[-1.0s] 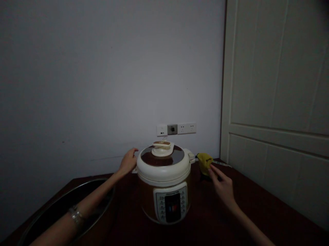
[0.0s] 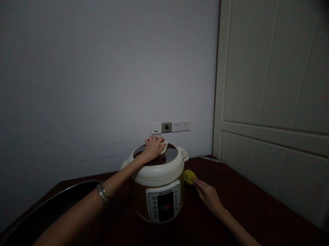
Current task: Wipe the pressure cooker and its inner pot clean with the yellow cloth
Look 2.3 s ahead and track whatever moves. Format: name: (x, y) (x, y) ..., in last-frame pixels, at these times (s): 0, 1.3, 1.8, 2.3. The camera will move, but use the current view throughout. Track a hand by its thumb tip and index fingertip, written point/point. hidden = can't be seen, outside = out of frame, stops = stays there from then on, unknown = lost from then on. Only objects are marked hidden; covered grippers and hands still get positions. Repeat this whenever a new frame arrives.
yellow cloth with black trim: (190, 178) (184, 153) (185, 153) hidden
right hand: (197, 187)/(190, 179) (184, 152)/(181, 146) (184, 148)/(181, 145) unknown

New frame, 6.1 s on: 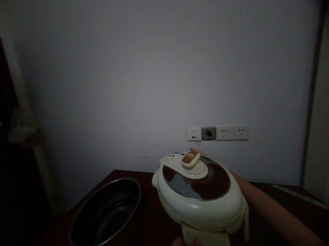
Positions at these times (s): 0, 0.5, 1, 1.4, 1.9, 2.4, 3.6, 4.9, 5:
yellow cloth with black trim: hidden hidden outside outside hidden outside (250, 208) outside (162, 239)
white and brown pressure cooker: hidden hidden (197, 215) (195, 223) (196, 238) outside (194, 213) hidden hidden

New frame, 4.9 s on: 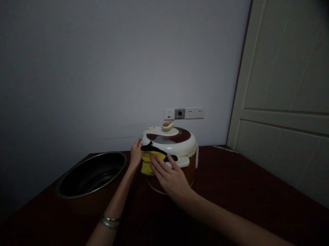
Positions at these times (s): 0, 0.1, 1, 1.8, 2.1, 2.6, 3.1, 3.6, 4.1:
yellow cloth with black trim: (152, 159) (151, 157) (151, 146) (200, 146) (200, 155) (200, 157) (192, 166) (167, 166) (149, 161)
right hand: (159, 175)/(151, 164) (154, 170)/(148, 160) (158, 151)/(149, 142) (200, 151)/(197, 145) (196, 164)/(196, 151) (197, 168)/(195, 154) (193, 180)/(191, 166) (170, 177)/(160, 169) (149, 172)/(144, 156)

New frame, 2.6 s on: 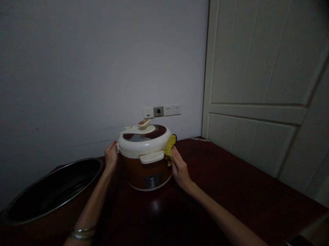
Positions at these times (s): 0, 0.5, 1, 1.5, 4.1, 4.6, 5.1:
yellow cloth with black trim: (170, 149) (161, 157) (141, 161) (123, 158) (116, 140) (120, 144) (146, 159)
left hand: (117, 145)/(118, 142) (116, 145)/(118, 142) (110, 142)/(113, 141) (115, 172)/(122, 161) (121, 134)/(124, 142) (116, 138)/(123, 140) (145, 154)/(157, 149)
right hand: (172, 160)/(169, 148) (168, 171)/(163, 159) (145, 173)/(135, 167) (121, 173)/(117, 157) (172, 138)/(168, 142) (177, 139)/(172, 140) (173, 136)/(168, 135)

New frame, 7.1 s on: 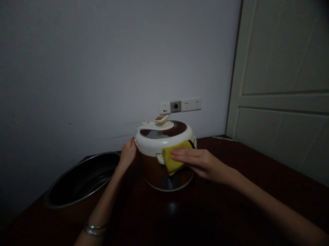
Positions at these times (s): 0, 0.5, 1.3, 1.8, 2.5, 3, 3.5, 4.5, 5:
yellow cloth with black trim: (176, 156) (160, 158) (200, 157) (201, 171) (184, 180) (169, 180) (215, 154) (187, 176) (183, 178)
right hand: (187, 163)/(171, 157) (169, 168)/(154, 163) (200, 154)/(197, 148) (204, 159)/(197, 159) (182, 172)/(175, 171) (173, 172)/(168, 171) (211, 156)/(213, 149) (180, 187)/(186, 168) (181, 186)/(182, 169)

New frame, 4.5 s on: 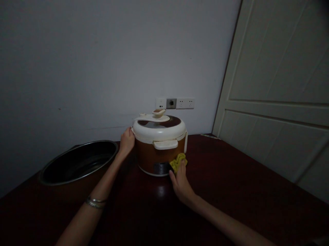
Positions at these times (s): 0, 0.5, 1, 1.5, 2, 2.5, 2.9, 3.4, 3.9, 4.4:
yellow cloth with black trim: (178, 163) (174, 165) (152, 162) (167, 162) (149, 167) (143, 145) (153, 170) (172, 174) (168, 169) (182, 157)
left hand: (131, 130)/(135, 129) (131, 130)/(134, 128) (131, 130)/(135, 128) (131, 130)/(135, 128) (130, 130)/(133, 128) (131, 130)/(136, 130) (131, 130)/(135, 130) (161, 180)/(155, 183) (170, 184)/(179, 179) (182, 171)/(188, 166)
right hand: (170, 172)/(177, 157) (171, 171)/(174, 157) (154, 173)/(145, 169) (171, 167)/(160, 165) (147, 178)/(139, 172) (139, 157)/(131, 146) (151, 181)/(142, 174) (174, 181)/(164, 176) (206, 155)/(201, 154) (207, 156)/(202, 156)

